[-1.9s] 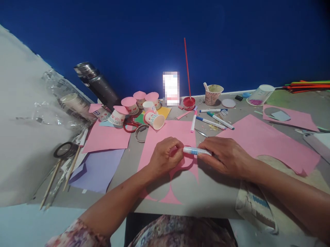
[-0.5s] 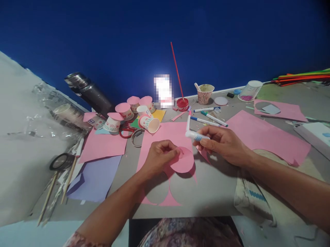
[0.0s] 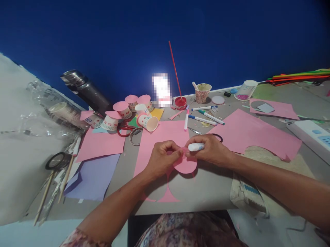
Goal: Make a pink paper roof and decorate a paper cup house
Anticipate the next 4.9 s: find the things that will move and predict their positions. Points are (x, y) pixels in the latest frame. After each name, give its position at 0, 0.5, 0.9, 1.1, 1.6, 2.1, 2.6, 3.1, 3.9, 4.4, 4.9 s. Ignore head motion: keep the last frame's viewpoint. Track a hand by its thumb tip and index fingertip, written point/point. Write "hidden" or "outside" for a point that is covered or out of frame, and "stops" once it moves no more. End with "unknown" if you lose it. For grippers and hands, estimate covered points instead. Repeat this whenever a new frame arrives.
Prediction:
pink paper circle (cone roof): (186, 163) (188, 163) (188, 163) (187, 162) (187, 161) (186, 162) (186, 163) (186, 155) (177, 144) (182, 146) (180, 150)
white and blue glue tube: (196, 147) (197, 143) (195, 145) (195, 145) (195, 145) (194, 145) (196, 145) (205, 139) (190, 137) (189, 143) (188, 144)
left hand: (184, 151)/(180, 156) (187, 154)/(182, 156) (189, 152)/(184, 160) (189, 153)/(184, 161) (187, 152)/(181, 161) (186, 152)/(180, 160) (188, 158)/(177, 165) (175, 136)/(193, 143) (186, 145)/(184, 145) (191, 154)/(191, 147) (191, 155)/(194, 148)
right hand: (186, 155)/(188, 152) (189, 151)/(199, 152) (190, 152)/(201, 153) (190, 152)/(201, 152) (189, 154)/(200, 153) (189, 155)/(197, 155) (189, 153)/(197, 155) (189, 144)/(190, 146) (192, 138)/(189, 143) (186, 145)/(189, 145) (186, 146)/(190, 147)

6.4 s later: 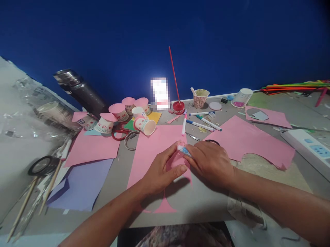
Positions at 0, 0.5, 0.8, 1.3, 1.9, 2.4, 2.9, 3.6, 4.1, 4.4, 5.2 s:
pink paper circle (cone roof): (178, 158) (183, 156) (181, 148) (176, 149) (180, 152) (181, 154) (180, 156) (181, 166) (184, 161) (184, 160) (182, 162)
white and blue glue tube: (184, 150) (190, 147) (191, 134) (199, 133) (197, 139) (197, 142) (195, 145) (193, 147) (195, 143) (195, 142) (193, 149)
left hand: (188, 166)/(186, 141) (181, 162)/(188, 147) (185, 160)/(185, 151) (182, 156)/(182, 155) (184, 156)/(180, 151) (180, 152)/(172, 144) (178, 149)/(174, 154) (182, 155)/(174, 160) (183, 157)/(176, 160) (182, 155)/(177, 154) (181, 156)/(171, 152)
right hand: (185, 154)/(186, 149) (186, 147)/(187, 150) (195, 131)/(203, 146) (191, 137)/(198, 146) (188, 144)/(199, 153) (190, 147)/(201, 152) (188, 151)/(199, 155) (186, 154)/(192, 158) (189, 150)/(200, 154) (189, 149)/(201, 153) (188, 154)/(196, 159)

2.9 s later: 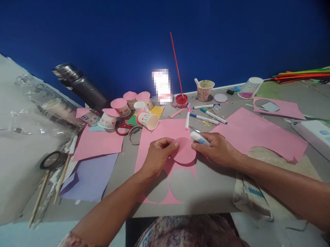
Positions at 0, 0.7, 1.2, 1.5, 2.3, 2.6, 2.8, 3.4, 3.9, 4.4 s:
pink paper circle (cone roof): (184, 150) (185, 159) (188, 155) (188, 153) (186, 156) (186, 157) (185, 158) (189, 164) (185, 157) (185, 158)
white and blue glue tube: (200, 139) (197, 141) (200, 137) (200, 135) (197, 143) (197, 143) (197, 143) (194, 148) (202, 134) (196, 146)
left hand: (182, 143)/(178, 148) (186, 149)/(177, 154) (186, 150)/(179, 154) (186, 149)/(181, 148) (185, 149)/(174, 146) (184, 149)/(175, 140) (185, 150)/(176, 140) (189, 155)/(185, 158) (184, 149)/(180, 156) (184, 150)/(181, 160)
right hand: (192, 144)/(203, 149) (190, 148)/(196, 152) (193, 143)/(204, 147) (193, 143)/(206, 146) (192, 148)/(200, 152) (191, 148)/(198, 153) (191, 149)/(200, 152) (194, 152)/(202, 154) (192, 139)/(200, 149) (190, 150)/(203, 155)

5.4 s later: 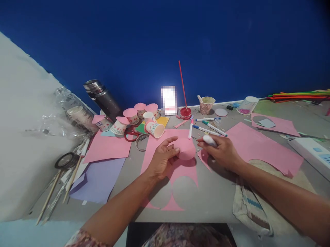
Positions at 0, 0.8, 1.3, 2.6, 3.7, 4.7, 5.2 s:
pink paper circle (cone roof): (185, 149) (185, 150) (182, 146) (179, 144) (171, 149) stops
white and blue glue tube: (209, 140) (214, 125) hidden (229, 118) (231, 117) (177, 149) (179, 145)
left hand: (183, 149)/(177, 138) (184, 151)/(176, 142) (180, 145)/(174, 141) (176, 146)/(176, 140) (162, 136)/(179, 139) (161, 133)/(178, 137) unknown
right hand: (200, 143)/(198, 144) (209, 126)/(208, 134) unknown

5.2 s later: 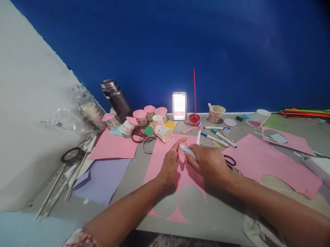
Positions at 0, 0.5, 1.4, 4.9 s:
pink paper circle (cone roof): (179, 155) (180, 155) (182, 155) (185, 150)

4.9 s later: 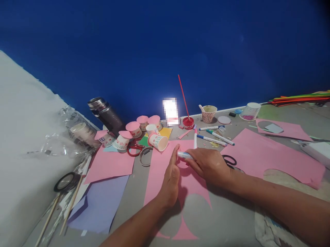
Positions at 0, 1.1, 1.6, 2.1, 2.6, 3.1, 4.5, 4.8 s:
pink paper circle (cone roof): (182, 158) (180, 161) (178, 159) (180, 163) (179, 150) (185, 160) (178, 167) (177, 167)
white and blue glue tube: (185, 156) (187, 160) (190, 155) (183, 158) (185, 157) (187, 155) (231, 105) (231, 117)
left hand: (174, 165)/(179, 150) (169, 147)/(182, 151) (169, 147)/(182, 149) (173, 148)/(182, 148) (173, 149)/(183, 151) (169, 147)/(183, 149) (174, 149)/(186, 152) (174, 149)/(186, 155)
right hand: (185, 158)/(189, 159) (184, 163)/(191, 165) (186, 157)/(189, 158) (184, 163)/(188, 162) (188, 144)/(186, 151) (190, 155)/(186, 154) (227, 108)/(226, 111) (227, 121)/(231, 121)

